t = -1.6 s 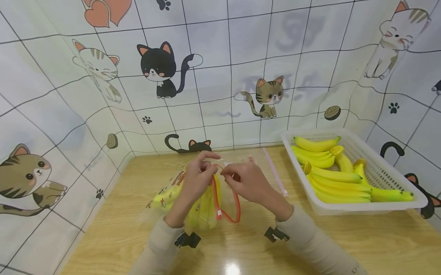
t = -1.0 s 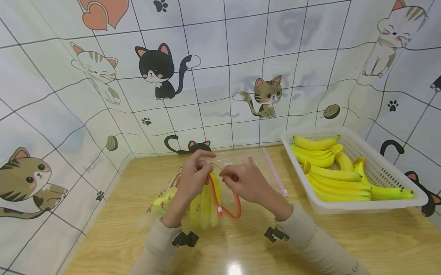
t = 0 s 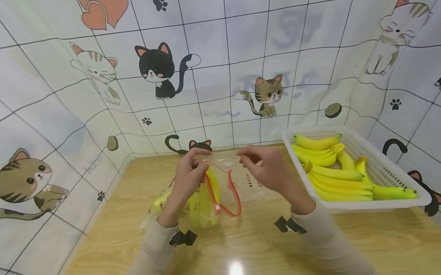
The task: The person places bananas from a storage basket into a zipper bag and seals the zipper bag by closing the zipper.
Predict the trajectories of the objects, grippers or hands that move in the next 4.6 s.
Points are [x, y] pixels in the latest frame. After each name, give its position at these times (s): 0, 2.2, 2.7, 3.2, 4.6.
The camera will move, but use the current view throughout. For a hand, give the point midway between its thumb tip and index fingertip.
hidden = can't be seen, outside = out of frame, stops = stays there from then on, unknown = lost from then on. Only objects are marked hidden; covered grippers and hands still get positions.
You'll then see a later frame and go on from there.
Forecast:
single yellow banana: [318, 143] hidden hidden [313, 141] [259, 131]
left hand: [211, 159] [198, 151] stops

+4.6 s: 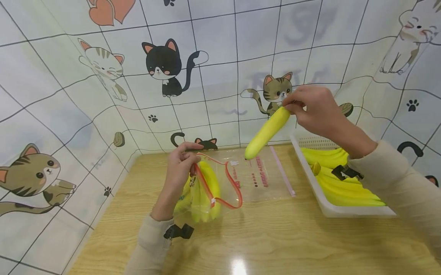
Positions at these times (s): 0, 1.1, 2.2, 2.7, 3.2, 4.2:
single yellow banana: [267, 132] [226, 168] [217, 181] [214, 181] [214, 183] hidden
left hand: [203, 152] [205, 153] [208, 155] [210, 156] [214, 157] [219, 159]
right hand: [290, 105] [248, 147] [224, 167] [223, 166] [220, 170] [220, 176]

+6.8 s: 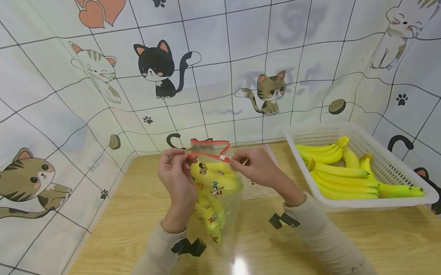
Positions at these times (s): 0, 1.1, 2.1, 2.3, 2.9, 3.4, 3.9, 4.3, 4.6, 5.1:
clear cartoon-printed zipper bag with red zip: [214, 191] [224, 189] [231, 194] [230, 193] [226, 191] stops
left hand: [186, 153] [198, 153] [241, 146] [240, 146] [236, 146] [237, 147] [237, 147] [234, 147] [236, 147] [239, 149]
right hand: [234, 165] [239, 156] [239, 152] [241, 152] [243, 151] [244, 151] [247, 152] [249, 154] [251, 154] [247, 151]

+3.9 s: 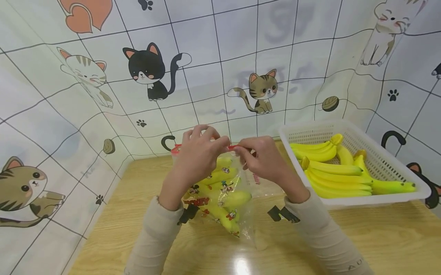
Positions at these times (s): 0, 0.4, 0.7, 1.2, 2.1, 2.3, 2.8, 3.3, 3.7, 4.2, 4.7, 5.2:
clear cartoon-printed zipper bag with red zip: [220, 192] [219, 191] [220, 189] [220, 191] [226, 186] [227, 186] [230, 186] [231, 185] stops
left hand: [229, 149] [226, 149] [227, 149] [231, 151] [218, 154] [217, 154] [217, 154] [214, 153] [213, 154] [211, 155] [209, 154] [207, 154]
right hand: [238, 154] [240, 155] [242, 155] [239, 152] [250, 147] [251, 146] [254, 144] [255, 143] stops

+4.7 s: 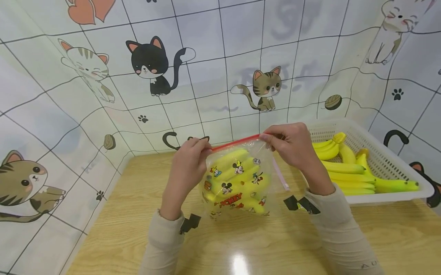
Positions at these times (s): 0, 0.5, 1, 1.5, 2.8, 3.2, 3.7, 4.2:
left hand: [213, 151] [211, 151] [209, 151] [207, 151] [206, 151] stops

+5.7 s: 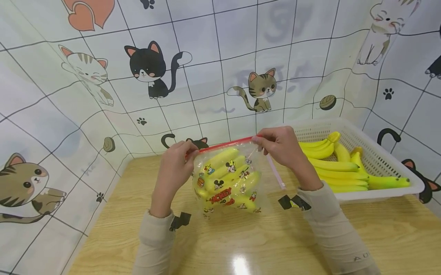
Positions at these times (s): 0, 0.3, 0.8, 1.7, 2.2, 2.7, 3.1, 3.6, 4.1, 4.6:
left hand: [201, 154] [199, 153] [195, 153] [183, 157] [179, 157] [184, 153] [200, 149] [206, 153] stops

